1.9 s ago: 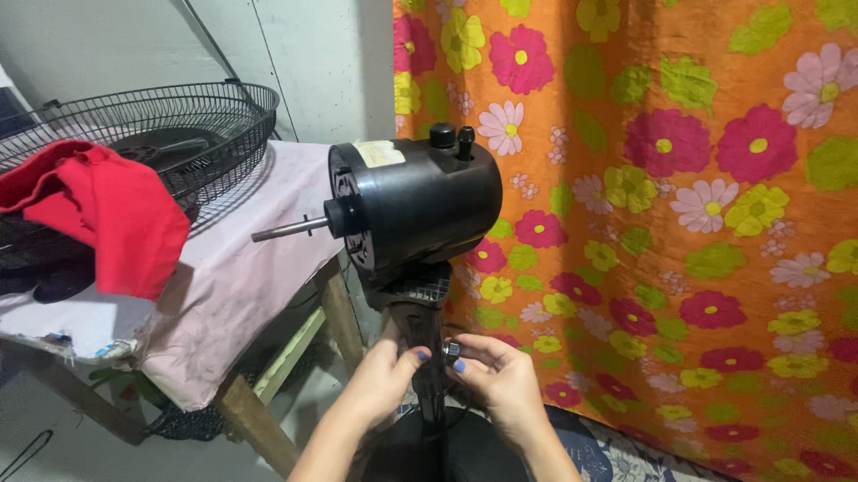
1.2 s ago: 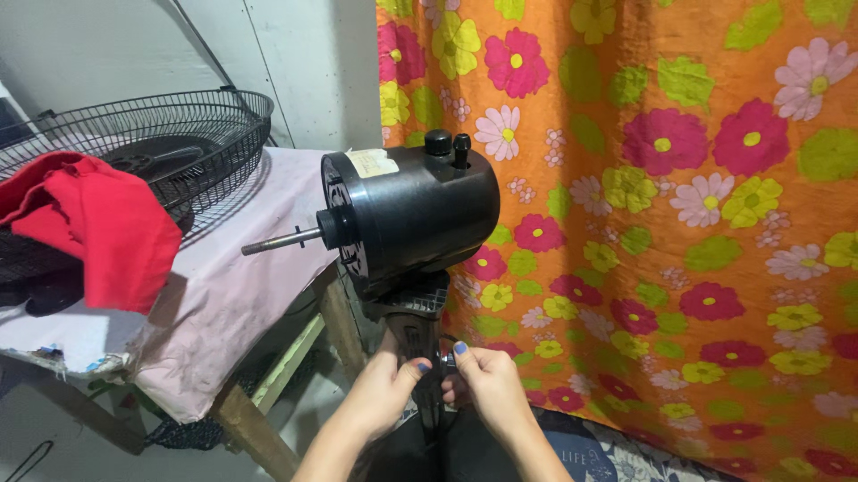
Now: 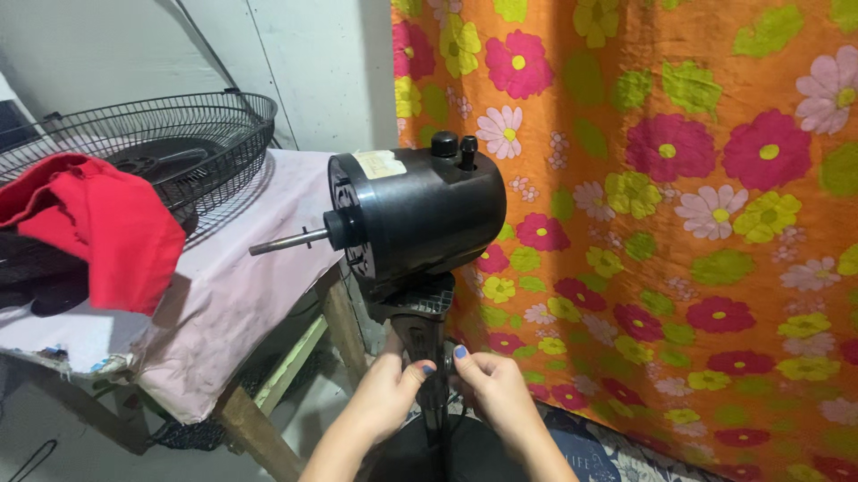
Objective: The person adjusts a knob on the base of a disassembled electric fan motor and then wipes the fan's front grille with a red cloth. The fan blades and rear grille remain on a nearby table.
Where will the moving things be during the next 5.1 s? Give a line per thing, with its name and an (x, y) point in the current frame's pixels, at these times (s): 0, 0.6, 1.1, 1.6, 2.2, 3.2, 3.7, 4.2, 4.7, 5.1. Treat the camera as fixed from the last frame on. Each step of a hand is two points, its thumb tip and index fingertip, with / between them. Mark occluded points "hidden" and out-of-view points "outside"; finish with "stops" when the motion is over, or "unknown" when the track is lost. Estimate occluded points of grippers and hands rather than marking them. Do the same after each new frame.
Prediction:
left hand: (433, 360)/(418, 335) (427, 360)/(410, 333) (427, 360)/(409, 361) (425, 363)/(411, 338) (428, 358)/(404, 364) (430, 362)/(415, 352) (429, 360)/(419, 328) (430, 358)/(408, 345) (427, 361)/(418, 340) (420, 356)/(400, 367)
right hand: (461, 351)/(456, 386) (455, 369)/(452, 345) (465, 352)/(452, 357) (458, 377)/(454, 348) (469, 356)/(454, 352) (458, 371)/(454, 351) (457, 366)/(446, 348) (452, 362)/(443, 363) (459, 353)/(448, 377) (456, 369)/(455, 344)

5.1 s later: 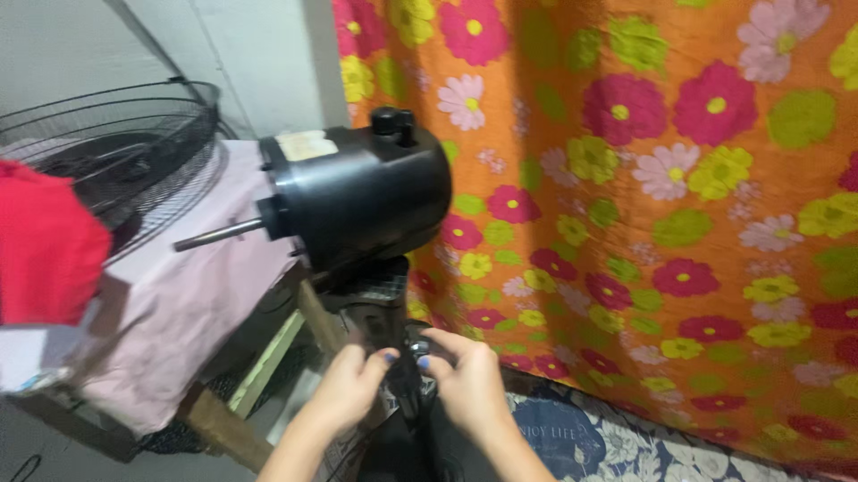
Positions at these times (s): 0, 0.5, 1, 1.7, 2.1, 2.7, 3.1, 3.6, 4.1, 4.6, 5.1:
black fan motor on its stand: (359, 214) (314, 219) (315, 218) (377, 192) (390, 189) (400, 183) stops
left hand: (389, 352)/(370, 365) (380, 356)/(372, 327) (382, 357)/(374, 327) (388, 356)/(377, 320) (388, 355)/(373, 328) (389, 350)/(371, 321) stops
right hand: (423, 363)/(422, 336) (425, 363)/(422, 330) (422, 360)/(425, 334) (427, 349)/(422, 330) (425, 340)/(424, 350) (426, 333)/(412, 343) (420, 343)/(417, 324) (451, 321)/(433, 362) (428, 334)/(424, 335) (446, 312)/(430, 364) (444, 317)/(424, 336)

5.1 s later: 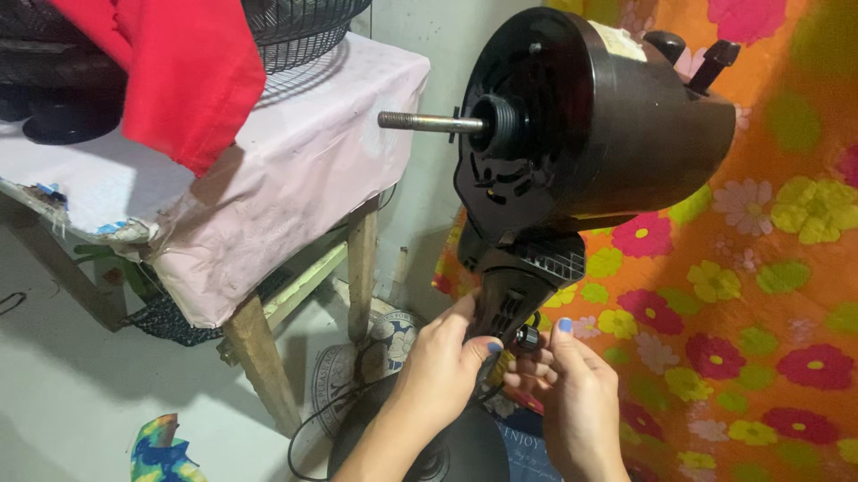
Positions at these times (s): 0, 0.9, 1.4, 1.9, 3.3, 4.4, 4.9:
black fan motor on its stand: (583, 150) (581, 147) (584, 150) (585, 149) (560, 152) (523, 169) (520, 171)
left hand: (492, 339)/(478, 293) (480, 359)/(470, 321) (473, 356)/(477, 303) (474, 355)/(478, 302) (483, 360)/(477, 312) (499, 354)/(478, 309) (501, 351)/(477, 308)
right hand: (567, 324)/(527, 336) (572, 335)/(545, 348) (545, 336)/(529, 340) (547, 328)/(530, 350) (577, 341)/(520, 345) (539, 344)/(514, 338) (544, 339)/(514, 336)

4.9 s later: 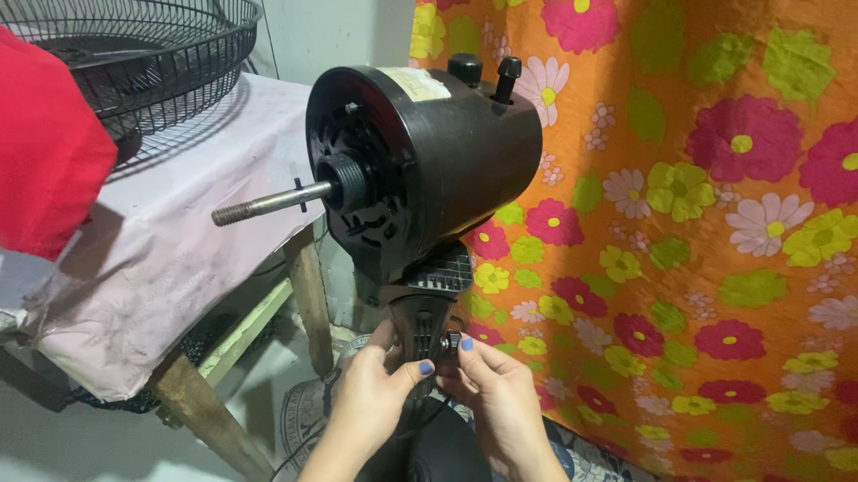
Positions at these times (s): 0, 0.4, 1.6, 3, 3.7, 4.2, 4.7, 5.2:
black fan motor on its stand: (422, 187) (438, 184) (413, 204) (428, 187) (445, 178) (444, 185) (455, 186) (461, 182)
left hand: (427, 363)/(405, 324) (428, 361)/(395, 318) (426, 370)/(408, 323) (417, 360)/(404, 338) (411, 358)/(392, 302) (413, 360)/(397, 313) stops
right hand: (468, 343)/(443, 344) (468, 345)/(444, 345) (477, 343)/(454, 342) (462, 343)/(455, 324) (465, 350)/(447, 333) (457, 357)/(453, 340) (460, 350)/(454, 356) (461, 350)/(463, 338)

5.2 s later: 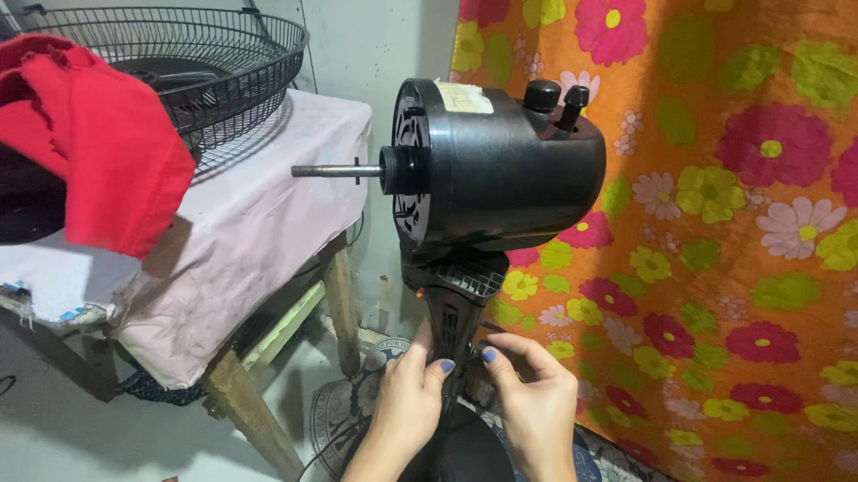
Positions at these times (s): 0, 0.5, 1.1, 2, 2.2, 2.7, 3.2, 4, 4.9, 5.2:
left hand: (443, 364)/(430, 310) (441, 362)/(431, 318) (447, 383)/(429, 305) (448, 370)/(435, 321) (447, 373)/(434, 320) stops
right hand: (490, 354)/(492, 342) (480, 367)/(487, 341) (494, 367)/(493, 341) (492, 374)/(496, 346) (493, 375)/(496, 346) (486, 375)/(493, 342) (485, 372)/(493, 342) (494, 360)/(495, 341) (496, 354)/(497, 348) (504, 354)/(492, 349)

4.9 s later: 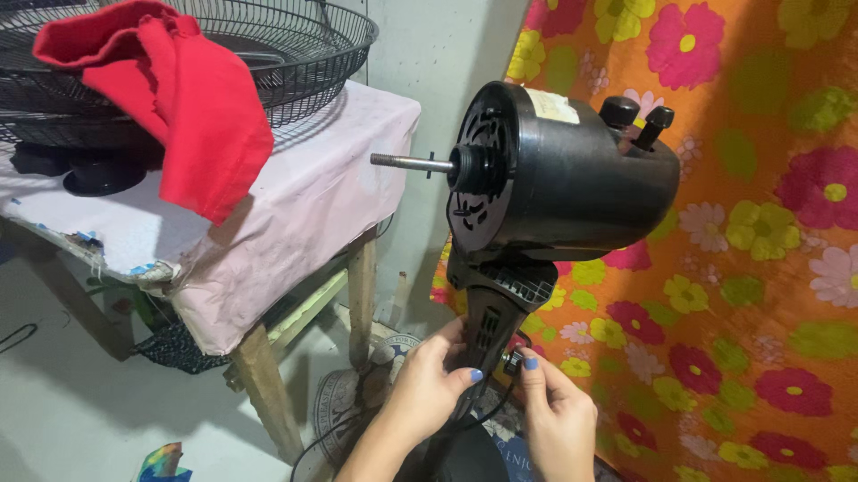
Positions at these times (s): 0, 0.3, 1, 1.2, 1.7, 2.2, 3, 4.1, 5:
right hand: (527, 360)/(526, 355) (535, 362)/(520, 355) (523, 376)/(525, 356) (524, 374)/(522, 355) (531, 359)/(521, 393) (527, 373)/(527, 361) (522, 378)/(535, 356) (539, 344)/(516, 386) (522, 377)/(529, 356)

